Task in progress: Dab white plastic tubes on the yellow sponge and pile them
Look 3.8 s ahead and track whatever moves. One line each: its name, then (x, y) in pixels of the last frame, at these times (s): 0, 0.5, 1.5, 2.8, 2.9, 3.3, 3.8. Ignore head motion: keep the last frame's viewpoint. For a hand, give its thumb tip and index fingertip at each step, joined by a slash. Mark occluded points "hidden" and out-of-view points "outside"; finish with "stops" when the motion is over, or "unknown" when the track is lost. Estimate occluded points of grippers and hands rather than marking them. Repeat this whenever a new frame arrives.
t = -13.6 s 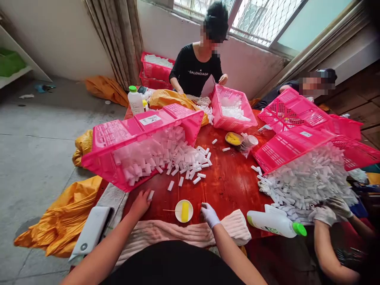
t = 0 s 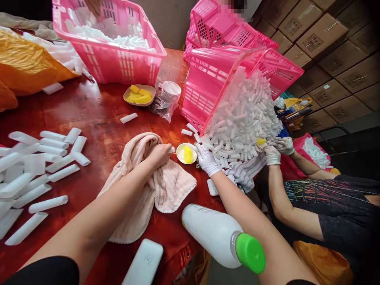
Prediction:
white plastic tube: (171, 150) (173, 150) (171, 151) (177, 151) (177, 150) (196, 172) (265, 274)
white plastic tube: hidden (192, 152) (191, 158) (201, 149) (202, 149) (225, 169) outside
left hand: (170, 152)/(168, 153) (168, 153)/(170, 154) (168, 154)/(170, 155) (174, 152)/(176, 149) (175, 152)/(177, 147) (200, 180)/(194, 173) outside/(226, 273)

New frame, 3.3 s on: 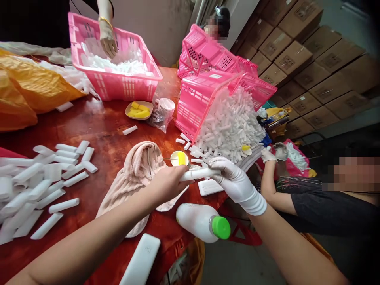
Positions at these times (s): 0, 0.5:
white plastic tube: (186, 176) (232, 245)
white plastic tube: (205, 172) (244, 239)
left hand: (190, 182)/(185, 176) (216, 256)/(207, 248)
right hand: (211, 176)/(209, 170) (288, 242)/(257, 232)

